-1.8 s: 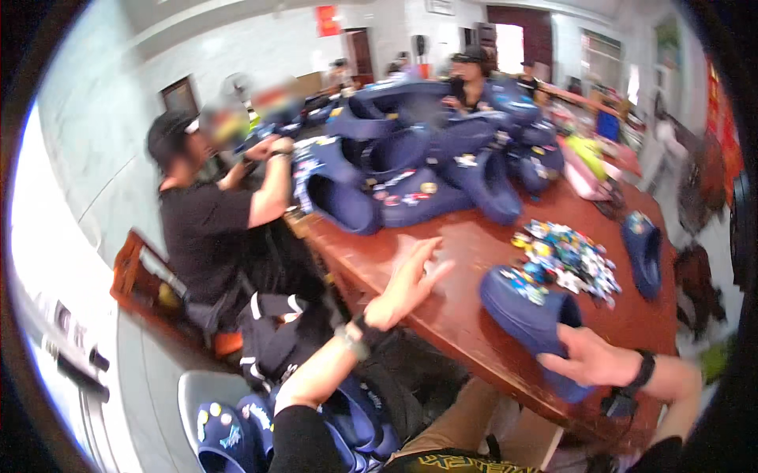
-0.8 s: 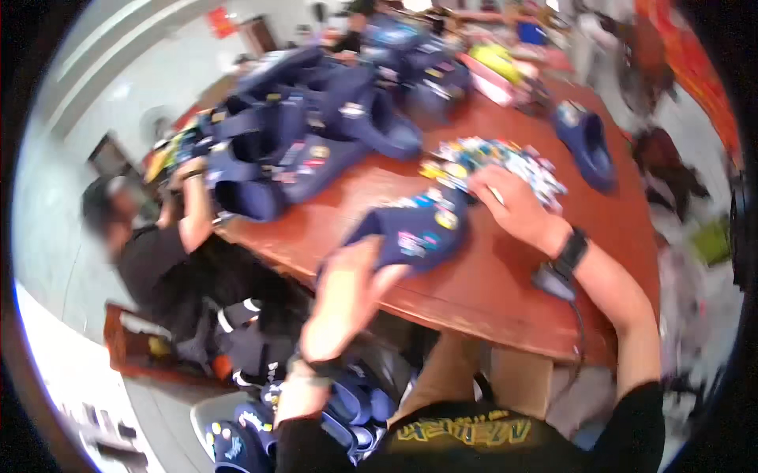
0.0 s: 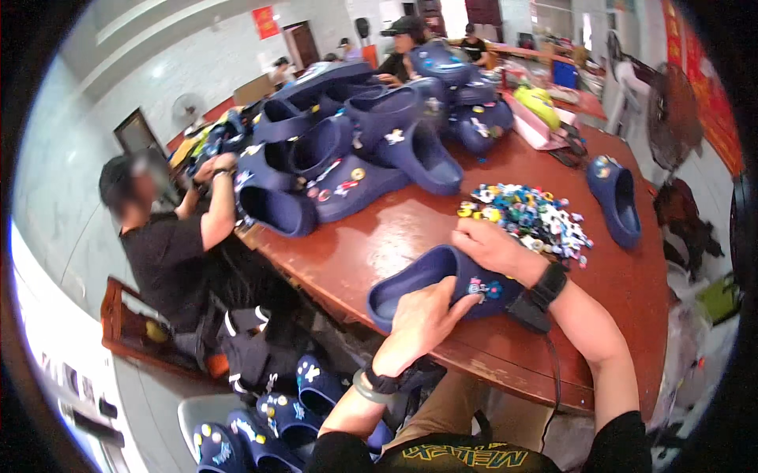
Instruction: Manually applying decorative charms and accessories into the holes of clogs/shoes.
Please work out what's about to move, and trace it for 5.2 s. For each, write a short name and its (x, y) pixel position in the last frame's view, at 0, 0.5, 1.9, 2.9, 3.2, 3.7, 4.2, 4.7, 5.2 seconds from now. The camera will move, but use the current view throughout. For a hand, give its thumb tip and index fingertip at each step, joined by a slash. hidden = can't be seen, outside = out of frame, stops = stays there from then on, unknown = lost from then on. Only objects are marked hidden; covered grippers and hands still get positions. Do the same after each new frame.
navy blue clog: (444, 284) (447, 280) (453, 287) (462, 291) (462, 286) (467, 290) (469, 277) (469, 284) (467, 285)
swirl lollipop charm: (475, 285) (475, 285) (475, 285) (475, 285) (475, 285) (475, 285) (517, 292) hidden hidden
left hand: (474, 298)/(447, 299) (476, 301)/(452, 302) (472, 298)/(453, 293) (464, 293)/(449, 293) (460, 281)/(455, 282) (462, 289)/(466, 284) (467, 278)/(472, 273) (469, 280)/(471, 272) (471, 294)/(476, 277)
right hand: (452, 236)/(462, 241) (454, 236)/(464, 237) (468, 255)/(460, 242) (498, 241)/(504, 241) (494, 235)/(504, 239) (496, 239)/(505, 240) (465, 307)/(480, 277) (503, 224)/(506, 220) (489, 307)/(497, 283)

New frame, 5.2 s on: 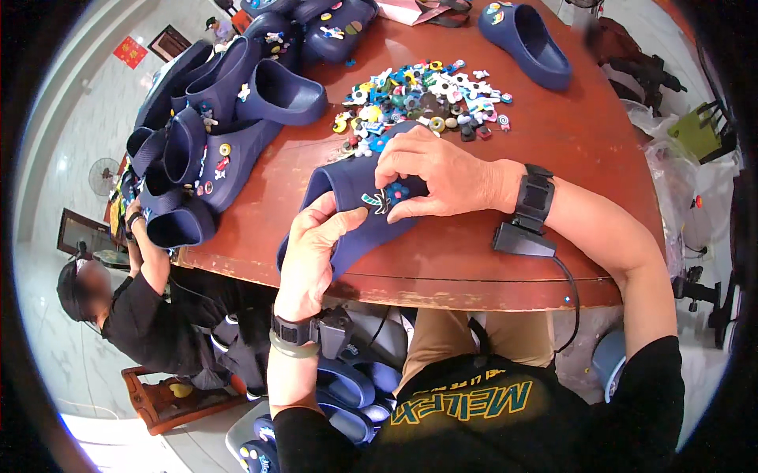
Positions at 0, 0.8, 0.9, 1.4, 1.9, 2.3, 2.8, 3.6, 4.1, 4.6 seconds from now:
navy blue clog: (355, 207) (372, 211) (373, 208) (364, 211) (371, 202) (364, 208) (364, 204) (368, 197) (369, 208) (369, 209)
blue flower charm: (398, 193) (398, 193) (398, 193) (402, 194) (418, 113) hidden hidden hidden hidden hidden
round yellow charm: (415, 172) (415, 172) (415, 172) (415, 172) (415, 172) (429, 172) (422, 157) (411, 136) hidden hidden
left hand: (362, 215)/(364, 193) (358, 211)/(365, 186) (359, 210)/(365, 184) (357, 215)/(370, 194) (360, 210)/(375, 186) (369, 220)/(382, 191) (366, 214)/(380, 193) (361, 213)/(374, 191) (362, 228)/(371, 202) (354, 228)/(359, 208)
right hand: (393, 221)/(385, 190) (388, 148)/(394, 140) (399, 123)/(407, 116) (394, 212)/(365, 165) (402, 118)/(395, 108) (416, 200)/(386, 148) (401, 157)/(391, 145) (408, 159)/(387, 144) (392, 167)/(385, 152) (379, 170)/(370, 154)

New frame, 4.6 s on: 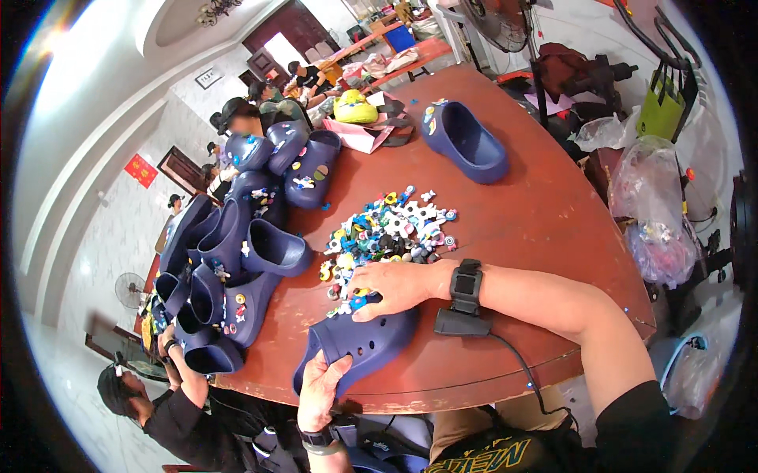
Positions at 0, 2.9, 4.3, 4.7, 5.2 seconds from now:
navy blue clog: (355, 343) (356, 345) (370, 352) stops
left hand: (345, 360)/(349, 343) (372, 356)/(377, 338) (372, 366)/(379, 354) stops
right hand: (356, 312)/(351, 297) (381, 435)/(388, 380) (359, 322)/(364, 313) (357, 324)/(364, 311) (354, 313)/(366, 304)

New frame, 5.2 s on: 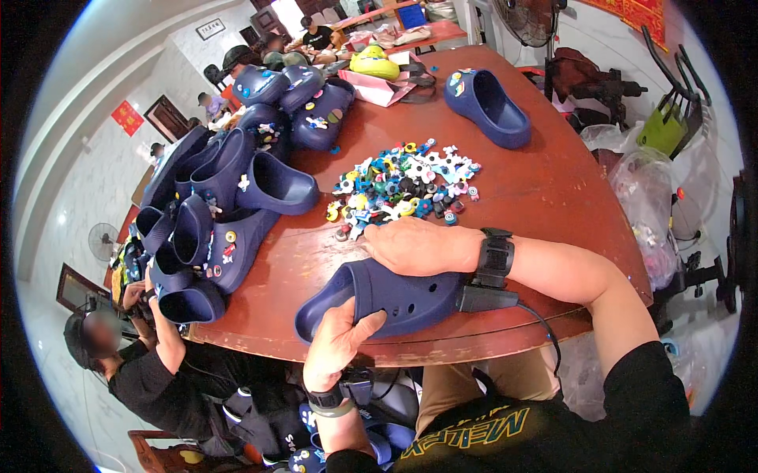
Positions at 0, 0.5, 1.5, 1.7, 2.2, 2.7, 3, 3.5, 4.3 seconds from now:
navy blue clog: (379, 300) (380, 302) (385, 298) (384, 297) (387, 297) (384, 297) (384, 294) (387, 305) (390, 325)
pile of colorful charms: (403, 188) (403, 188) (403, 188) (403, 188) (406, 192) (368, 227) (368, 221) (360, 229) (360, 229)
left hand: (381, 314)/(384, 302) (382, 316)/(385, 302) (381, 314)/(385, 297) (383, 314)/(386, 300) (393, 332)/(363, 331) (382, 330)/(356, 330) (380, 321)/(358, 324) (379, 303)/(364, 322) (381, 323)/(367, 334)
right hand: (367, 255)/(378, 248) (368, 261)/(377, 252) (376, 227)/(386, 228) (375, 233)/(387, 232) (418, 145)/(415, 130) (347, 192)/(342, 188) (405, 186)/(400, 176) (411, 274)/(398, 253) (414, 209)/(401, 197)

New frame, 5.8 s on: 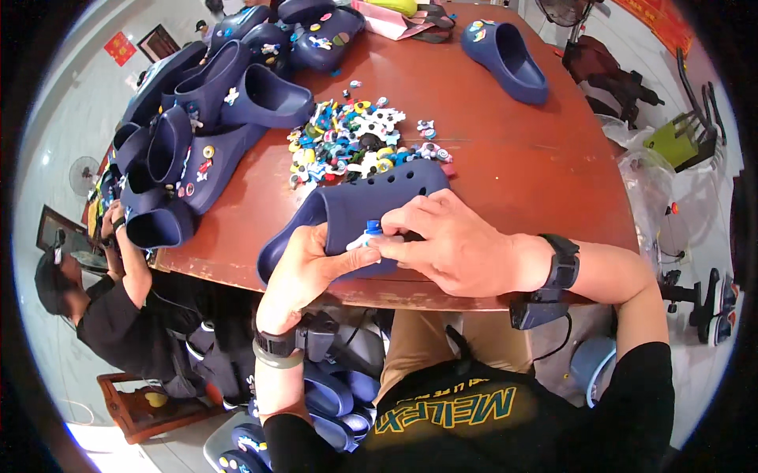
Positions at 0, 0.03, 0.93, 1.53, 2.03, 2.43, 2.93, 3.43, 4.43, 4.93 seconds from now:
navy blue clog: (353, 225) (352, 224) (350, 231) (372, 247) (372, 254) (370, 258) (370, 263) (366, 252) (377, 241) (373, 248)
white charm with blue hat: (370, 236) (369, 236) (369, 240) (385, 285) (387, 307) (389, 306) (393, 306) (397, 273) (386, 270) (390, 269)
small blue charm: hidden hidden hidden hidden hidden (403, 157) (373, 212) (375, 209) (378, 202) (378, 202)
left hand: (378, 251)/(377, 235) (378, 251)/(376, 236) (381, 258)/(377, 236) (392, 297)/(388, 279) (393, 320)/(387, 293) (394, 319)/(388, 290) (397, 316)/(393, 288) (401, 280)/(392, 262) stops
right hand: (414, 264)/(385, 244) (414, 262)/(385, 244) (384, 238)/(387, 201) (444, 158)/(450, 156) (451, 149)/(457, 146) (403, 168)/(400, 155) (388, 218)/(382, 207) (408, 215)/(390, 207) (436, 172)/(431, 166) (428, 202)/(431, 196)

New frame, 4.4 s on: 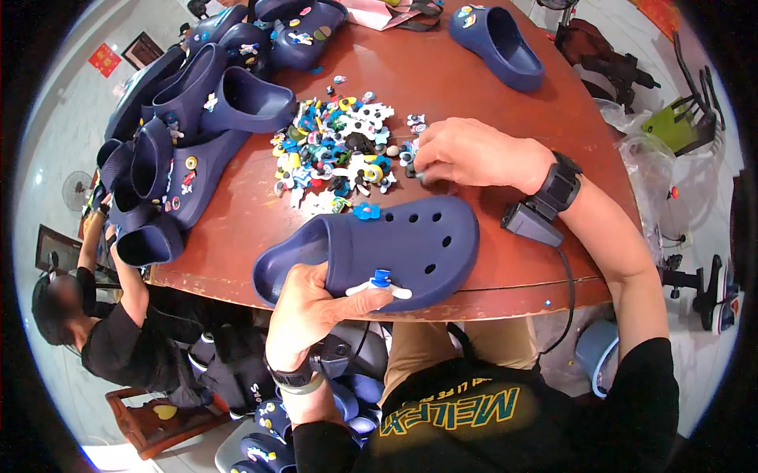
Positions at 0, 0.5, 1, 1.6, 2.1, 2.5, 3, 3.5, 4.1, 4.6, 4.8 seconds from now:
left hand: (389, 294)/(386, 271) (389, 293)/(386, 273) (391, 296)/(385, 279) (384, 298)/(379, 271) (385, 310)/(377, 277) (384, 306)/(376, 273) (388, 295)/(382, 272) (391, 297)/(384, 273) stops
right hand: (427, 171)/(422, 165) (420, 208)/(423, 201) (465, 257)/(446, 231) (575, 466)/outside (585, 453)/(558, 471) (586, 449)/(559, 463) (585, 452)/(556, 465) (585, 462)/(556, 469) (588, 462)/(559, 464) (595, 464)/(564, 466) (594, 468)/(564, 465)

